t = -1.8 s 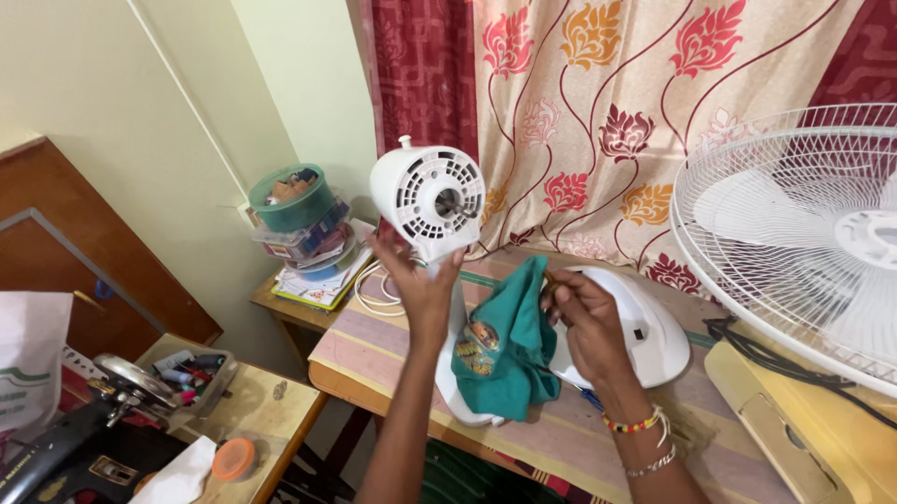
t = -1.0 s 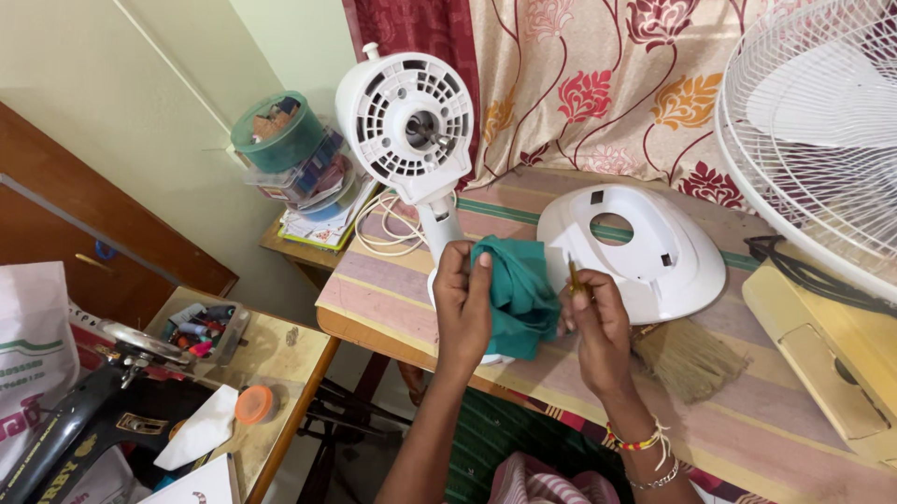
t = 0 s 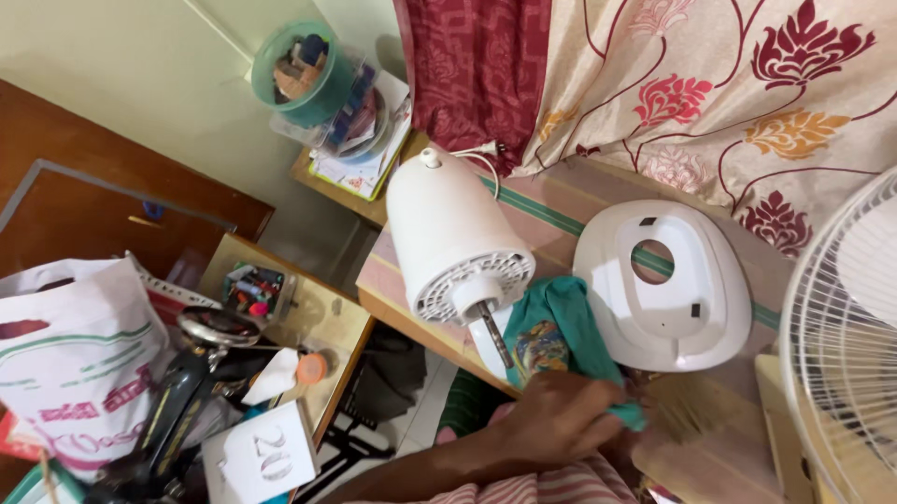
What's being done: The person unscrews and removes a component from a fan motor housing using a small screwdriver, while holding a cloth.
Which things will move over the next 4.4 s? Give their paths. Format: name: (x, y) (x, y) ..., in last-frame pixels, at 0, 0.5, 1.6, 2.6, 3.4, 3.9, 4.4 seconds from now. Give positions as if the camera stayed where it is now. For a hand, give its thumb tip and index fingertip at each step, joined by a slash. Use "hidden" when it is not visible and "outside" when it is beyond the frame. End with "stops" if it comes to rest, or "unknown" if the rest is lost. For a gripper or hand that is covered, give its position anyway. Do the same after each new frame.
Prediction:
teal cloth: (561, 333) (560, 392) (559, 329) (639, 329) (569, 269) (568, 269) (571, 281)
small yellow screwdriver: (666, 414) (686, 403) (670, 419) hidden (605, 284) (599, 280) (635, 287)
white fan motor housing on stand: (455, 235) (455, 235) (455, 235) (512, 251) (520, 262) (524, 261) (515, 252)
left hand: (622, 423)/(625, 395) (590, 454)/(592, 415) (552, 318)/(552, 303) (512, 268)/(529, 179) (512, 195)/(537, 205) (517, 201)/(541, 203) (486, 224)/(520, 215)
right hand: (603, 408)/(616, 400) (661, 395)/(667, 383) (678, 439)/(659, 392) (658, 345)/(643, 311) (589, 284)/(587, 251) (588, 284)/(585, 252) (622, 294)/(614, 266)

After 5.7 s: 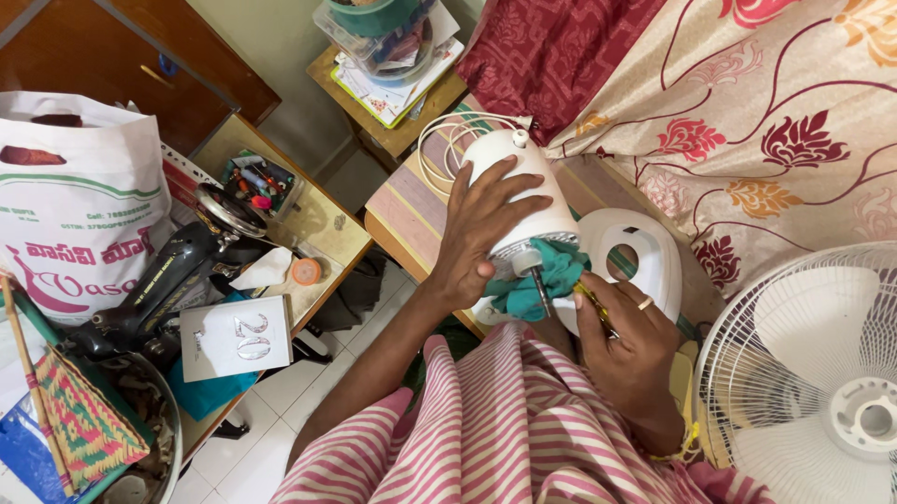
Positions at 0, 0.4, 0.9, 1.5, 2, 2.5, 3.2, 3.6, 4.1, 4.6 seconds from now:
small yellow screwdriver: (589, 298) (569, 290) (574, 272) (569, 268) (566, 264) (572, 263) (589, 277) (572, 262) (584, 268) (574, 263)
left hand: (483, 264)/(547, 199) (520, 272)/(550, 200) (542, 266)/(551, 206) (531, 260)/(549, 208) (538, 257)/(551, 205) (542, 258)/(555, 206) stops
right hand: (578, 295)/(586, 271) (568, 296)/(570, 270) (578, 292)/(577, 264) (581, 294)/(583, 267) (590, 312)/(572, 265) (591, 291)/(585, 261) (585, 286)/(588, 259) (590, 300)/(585, 267) (596, 292)/(594, 264) (589, 292)/(590, 267)

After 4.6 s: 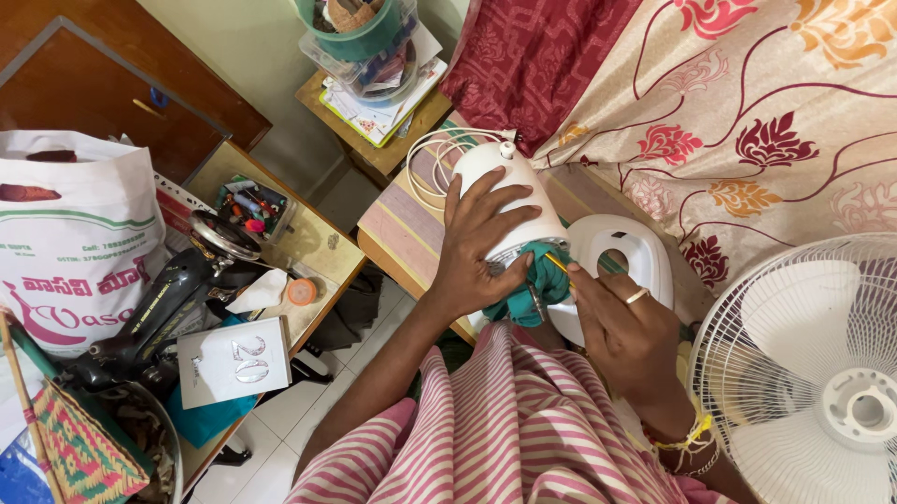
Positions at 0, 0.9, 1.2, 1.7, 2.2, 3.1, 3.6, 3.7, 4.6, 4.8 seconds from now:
teal cloth: (534, 281) (529, 279) (533, 281) (536, 279) (542, 275) (551, 279) (542, 280) (540, 280) (525, 321) (501, 314)
small yellow screwdriver: (559, 265) (552, 261) (560, 272) (576, 287) (585, 281) (578, 263) (577, 274) (572, 271) (543, 345) (530, 319)
left hand: (530, 256)/(538, 212) (513, 238)/(538, 218) (524, 263)/(536, 223) (523, 257)/(535, 219) (523, 242)/(534, 217) (509, 225)/(538, 215) (505, 225)/(542, 215) (501, 225)/(540, 212) (478, 237)/(533, 212) (480, 235)/(534, 211)
right hand: (575, 292)/(574, 267) (565, 296)/(562, 266) (570, 296)/(568, 269) (576, 302)/(576, 276) (584, 293)/(589, 270) (579, 286)/(583, 262) (583, 288)/(577, 268) (583, 288)/(573, 269) (556, 363)/(543, 335) (536, 344)/(537, 313)

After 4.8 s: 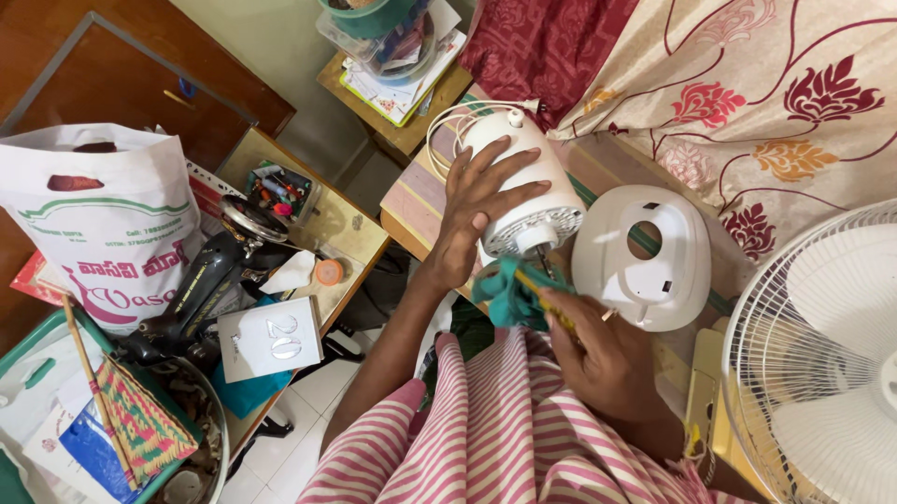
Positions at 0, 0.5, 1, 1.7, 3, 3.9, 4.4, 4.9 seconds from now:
teal cloth: (513, 293) (498, 285) (497, 284) (510, 278) (514, 273) (510, 284) (514, 277) (517, 279)
small yellow screwdriver: (542, 297) (510, 256) (511, 261) (528, 249) (531, 244) (527, 286) (518, 269) (525, 272)
left hand: (485, 212)/(545, 185) (482, 211)/(543, 182) (489, 211)/(543, 182) (488, 209)/(543, 181) (490, 209)/(545, 184) (495, 207)/(549, 183) (505, 204)/(556, 182) (508, 206)/(557, 184)
right hand: (550, 322)/(550, 290) (527, 299)/(523, 266) (520, 301)/(515, 265) (547, 287)/(543, 259) (551, 280)/(548, 253) (542, 310)/(540, 291) (532, 308)/(528, 279) (541, 310)/(541, 284)

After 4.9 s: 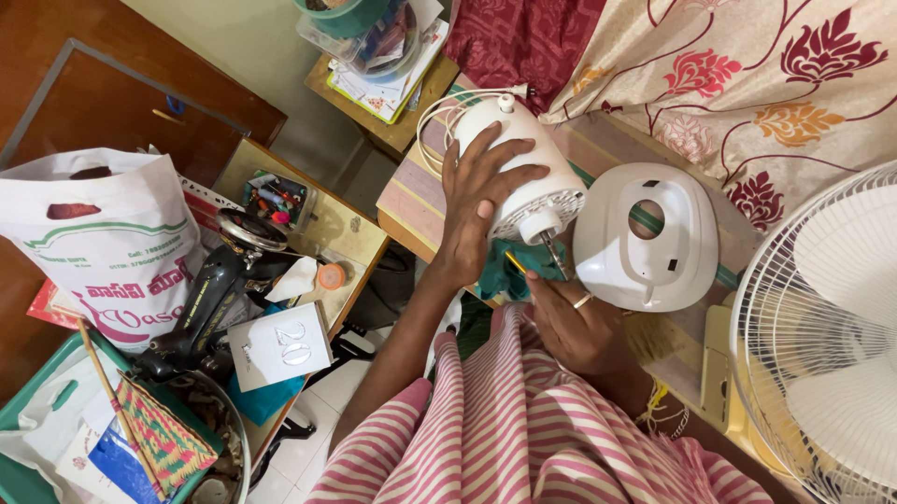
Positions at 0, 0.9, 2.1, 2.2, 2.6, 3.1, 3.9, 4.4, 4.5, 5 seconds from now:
teal cloth: (510, 270) (510, 267) (501, 270) (498, 271) (497, 277) (497, 279) (502, 278) (504, 276) (505, 277) (484, 279)
small yellow screwdriver: (517, 263) (519, 260) (519, 269) (517, 275) (509, 279) (503, 278) (504, 285) (509, 281) (513, 281) (499, 270)
white fan motor housing on stand: (519, 168) (520, 168) (497, 177) stops
left hand: (490, 197)/(542, 170) (492, 197)/(546, 166) (500, 268)/(450, 243) (507, 270)/(464, 256) (472, 265)/(465, 256) (472, 262)/(463, 254) (472, 263)/(466, 254) (487, 274)/(487, 264) (492, 279)/(493, 267) (476, 204)/(520, 167)
right hand: (537, 300)/(534, 274) (540, 297)/(536, 269) (538, 299)/(536, 279) (537, 301)/(534, 283) (534, 302)/(529, 286) (527, 304)/(522, 283) (526, 305)/(522, 289) (529, 303)/(524, 286) (528, 299)/(522, 282) (522, 294)/(518, 278)

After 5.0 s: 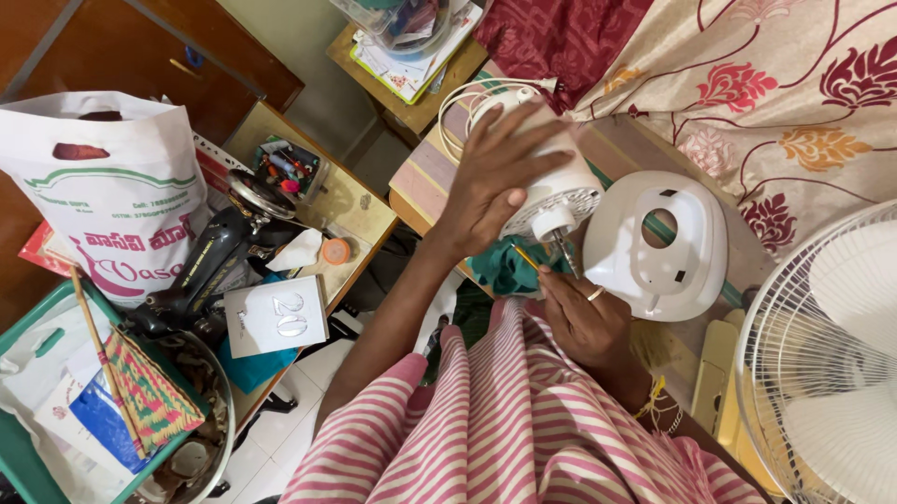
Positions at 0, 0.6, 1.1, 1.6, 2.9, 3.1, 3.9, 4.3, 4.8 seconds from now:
left hand: (522, 184)/(566, 155) (522, 180)/(577, 166) (519, 180)/(577, 166) (523, 181)/(577, 164) (517, 243)/(526, 180) (511, 247)/(524, 183) (534, 184)/(578, 165) stops

